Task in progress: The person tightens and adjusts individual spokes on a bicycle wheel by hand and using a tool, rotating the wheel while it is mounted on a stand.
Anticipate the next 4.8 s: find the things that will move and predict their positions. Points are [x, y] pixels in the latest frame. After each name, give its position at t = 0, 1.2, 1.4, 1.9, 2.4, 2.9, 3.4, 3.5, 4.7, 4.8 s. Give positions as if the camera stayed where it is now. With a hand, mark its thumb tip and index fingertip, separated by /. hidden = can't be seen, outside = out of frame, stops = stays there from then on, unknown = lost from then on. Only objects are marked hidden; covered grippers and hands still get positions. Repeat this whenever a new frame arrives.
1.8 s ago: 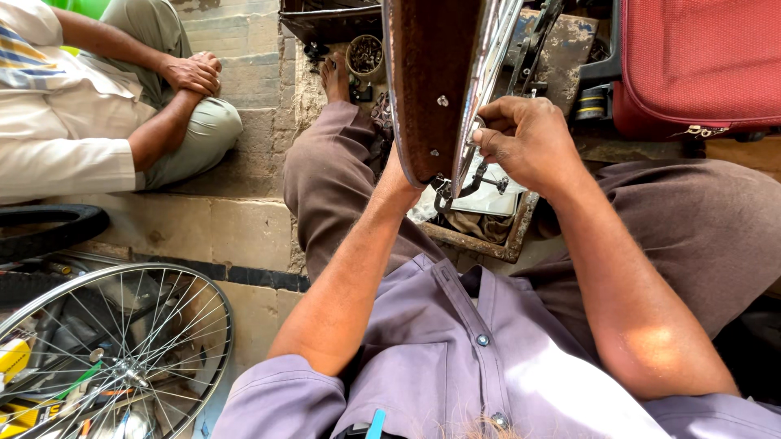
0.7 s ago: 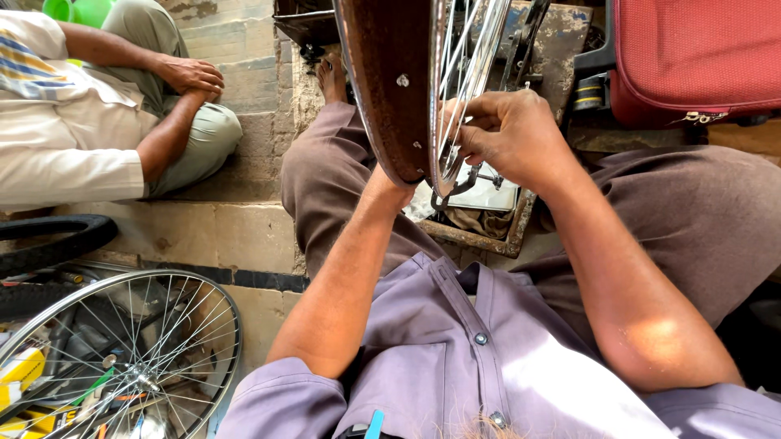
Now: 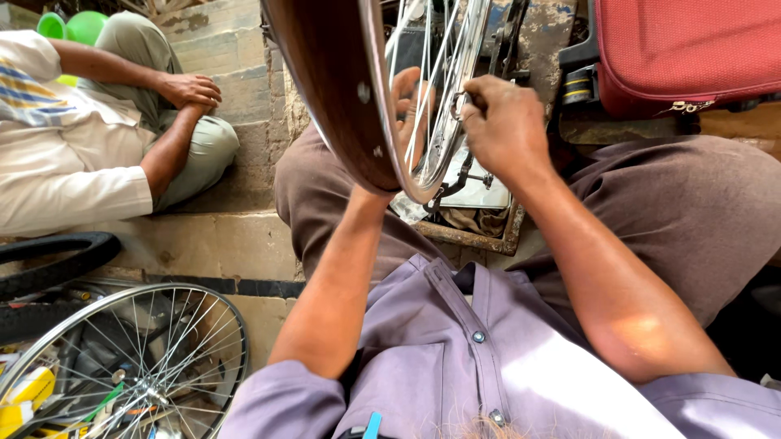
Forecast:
spoked bicycle wheel with rusty rim: [384, 85] [391, 82] [391, 85] [389, 86] [401, 84] [391, 83] [391, 85] [385, 83] stops
round metal spoke wrench: [461, 106] [447, 133] [446, 133] [452, 110] [460, 100] [444, 134] [446, 128] [443, 128] [448, 125] [440, 138]
left hand: [415, 100]/[422, 85] [423, 137]/[432, 125] [438, 111]/[452, 114] [424, 122]/[421, 110] [430, 128]/[437, 104] [430, 123]/[440, 120] [438, 99]/[440, 112] [435, 100]/[433, 107] [418, 119]/[427, 131] [423, 111]/[430, 135]
right hand: [464, 111]/[463, 89] [452, 130]/[453, 106] [445, 140]/[454, 121] [456, 119]/[451, 105] [464, 107]/[465, 87] [452, 127]/[451, 110] [448, 135]/[452, 113] [451, 127]/[451, 104] [453, 119]/[448, 97] [445, 135]/[441, 114]

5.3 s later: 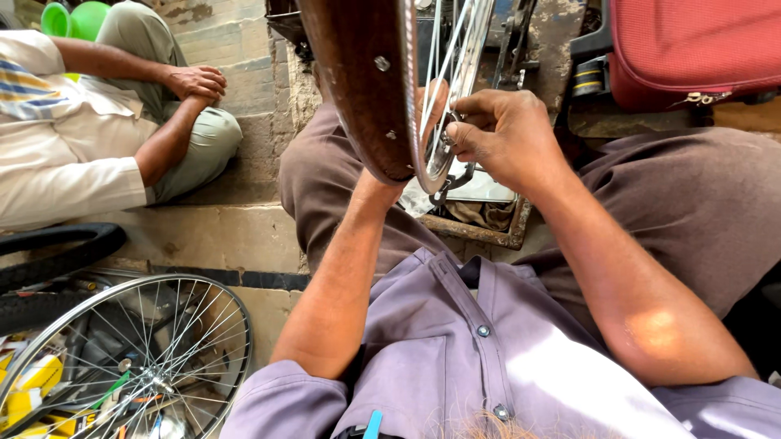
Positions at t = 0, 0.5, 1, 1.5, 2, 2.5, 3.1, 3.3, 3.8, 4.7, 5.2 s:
spoked bicycle wheel with rusty rim: [393, 83] [386, 84] [400, 81] [397, 83] [380, 79] [389, 58] [370, 44] [368, 44] [420, 54] [419, 28] [420, 35]
round metal spoke wrench: [448, 129] [462, 107] [449, 125] [448, 127] [446, 120] [457, 126] [452, 121] [451, 124] [525, 59] hidden hidden
left hand: [441, 105]/[447, 97] [435, 97]/[435, 95] [421, 133]/[430, 126] [432, 120]/[439, 117] [427, 94]/[420, 65] [447, 88]/[458, 100] [438, 85]/[453, 105] [440, 86]/[432, 99] [395, 39]/[383, 45] [429, 152]/[426, 150] [450, 169]/[449, 141]
right hand: [451, 130]/[452, 110] [467, 108]/[470, 84] [447, 121]/[446, 99] [453, 130]/[451, 109] [458, 118]/[457, 100] [465, 118]/[463, 97] [452, 132]/[460, 105] [458, 127]/[459, 105] [527, 60]/[530, 36] [489, 101]/[509, 97] [489, 97]/[508, 94]

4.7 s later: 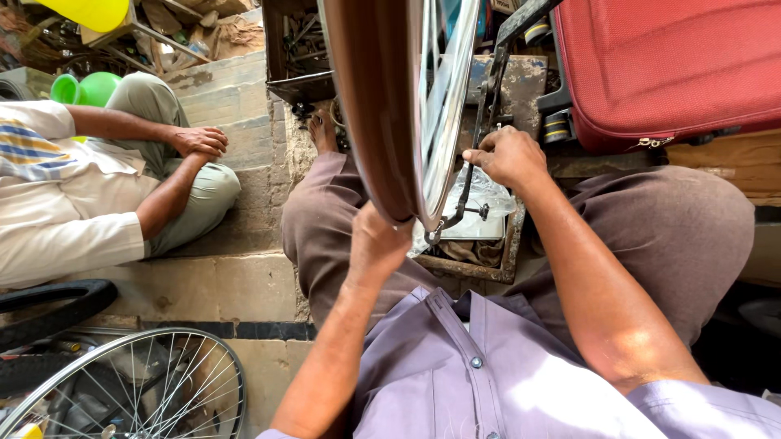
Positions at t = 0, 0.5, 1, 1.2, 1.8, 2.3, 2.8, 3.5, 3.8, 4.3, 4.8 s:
spoked bicycle wheel with rusty rim: [399, 104] [400, 110] [384, 107] [392, 116] [379, 119] [383, 130] [384, 122] [372, 115] [373, 112] [366, 117] [366, 119]
round metal spoke wrench: hidden hidden hidden hidden [444, 162] [444, 173] [444, 178] [443, 184] [444, 177] [445, 167] hidden
left hand: [412, 206]/[410, 203] [432, 220]/[430, 196] [416, 228]/[422, 213] [403, 214]/[398, 199] [427, 148]/[444, 150] [435, 152]/[448, 157] [467, 178]/[453, 162] [457, 182]/[432, 169] [430, 146]/[430, 141] [428, 148]/[446, 138] [458, 186]/[452, 164]
right hand: [465, 157]/[482, 152] [464, 153]/[481, 149] [464, 156]/[480, 153] [464, 155]/[480, 152] [449, 164]/[448, 152] [452, 171]/[451, 157] [462, 115]/[458, 104] [465, 163]/[454, 152] [463, 156]/[459, 137] [456, 161]/[451, 145] [463, 129]/[480, 93]

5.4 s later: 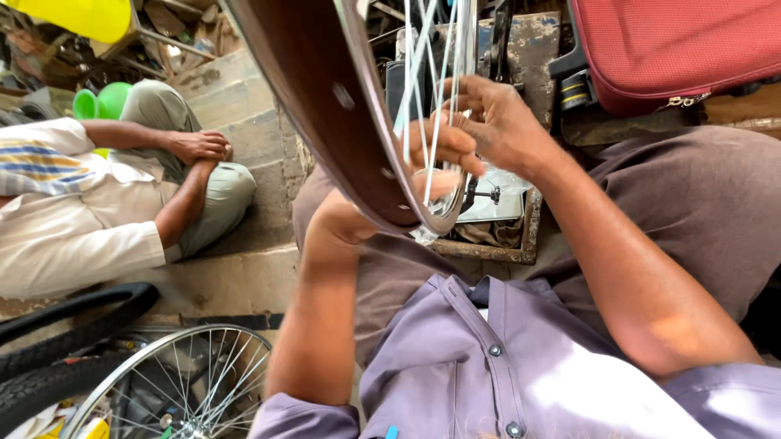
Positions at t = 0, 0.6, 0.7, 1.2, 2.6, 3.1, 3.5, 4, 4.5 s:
spoked bicycle wheel with rusty rim: [366, 104] [332, 104] [329, 104] [307, 107] [323, 119] [312, 124] [327, 115] [359, 112] [294, 138]
round metal spoke wrench: hidden [438, 183] [435, 185] [428, 180] [439, 183] [433, 190] [435, 181] [438, 171] [440, 163]
left hand: [439, 187]/[456, 158] [434, 178]/[448, 166] [420, 179]/[454, 164] [429, 166]/[431, 149] [452, 182]/[456, 154] [425, 184]/[454, 178] [450, 163]/[432, 155] [425, 148]/[421, 127] [438, 165]/[442, 135]
right hand: [436, 117]/[439, 86] [452, 101]/[453, 85] [454, 101]/[450, 94] [457, 102]/[452, 91] [447, 103]/[455, 114] [444, 113]/[451, 119] [451, 96]/[456, 99] [480, 47]/[492, 56] [438, 75]/[434, 59]

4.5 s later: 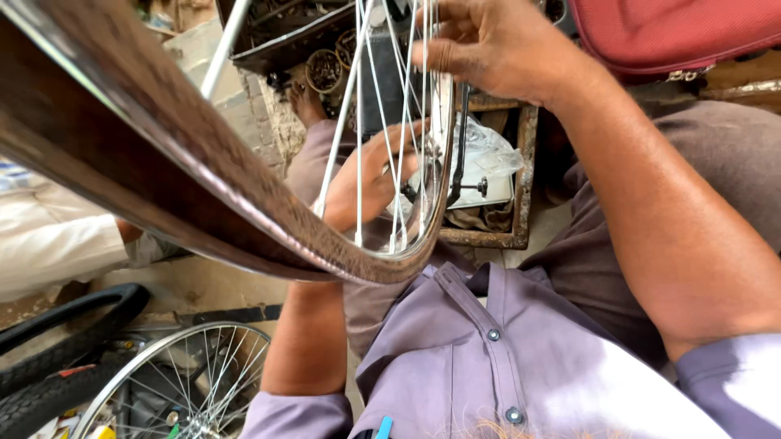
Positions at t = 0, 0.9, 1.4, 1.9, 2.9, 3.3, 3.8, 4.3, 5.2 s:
round metal spoke wrench: [428, 152] hidden hidden hidden [419, 155] [424, 153] [412, 198] [426, 157] [418, 138]
left hand: [426, 155]/[429, 122] [429, 187]/[436, 161] [449, 171]/[416, 157] [411, 180]/[425, 159] [417, 136]/[409, 111] [434, 148]/[418, 134] [402, 186]/[440, 166] [440, 149]/[438, 148] [431, 150]/[430, 129]
right hand: [419, 57]/[416, 39] [412, 53]/[422, 59] [412, 45]/[420, 50] [473, 27]/[429, 45] [417, 72]/outside [412, 84]/[437, 4] [420, 43]/[434, 56] [426, 37]/[427, 22] [419, 50]/[425, 50]

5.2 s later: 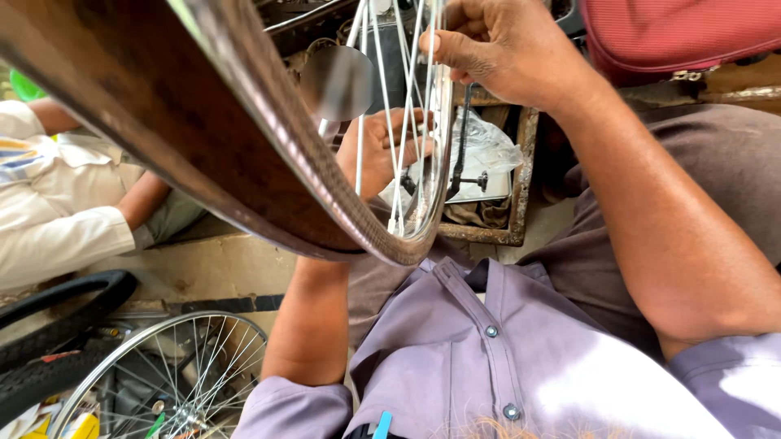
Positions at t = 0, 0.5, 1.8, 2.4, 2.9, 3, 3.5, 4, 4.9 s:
spoked bicycle wheel with rusty rim: [269, 119] [271, 118] [259, 121] [291, 124] [309, 122] [289, 126] [267, 123] [269, 126] [278, 138]
round metal spoke wrench: [422, 134] [431, 147] [406, 201] [413, 195] [419, 191] [411, 184] [419, 165] [426, 150] hidden
left hand: [436, 146]/[435, 126] [438, 141]/[431, 131] [397, 181]/[439, 153] [464, 122]/[440, 105] [391, 187]/[432, 169] [433, 186]/[429, 169] [392, 123]/[395, 109] [415, 157]/[437, 134] [429, 153]/[431, 133]
right hand: [428, 44]/[433, 45] [430, 44]/[438, 44] [429, 43]/[441, 73] [435, 54]/[440, 44] [424, 45]/[445, 70] [418, 61]/[443, 80] [413, 63]/[438, 72] [417, 59]/[445, 82] [432, 59]/[429, 88]

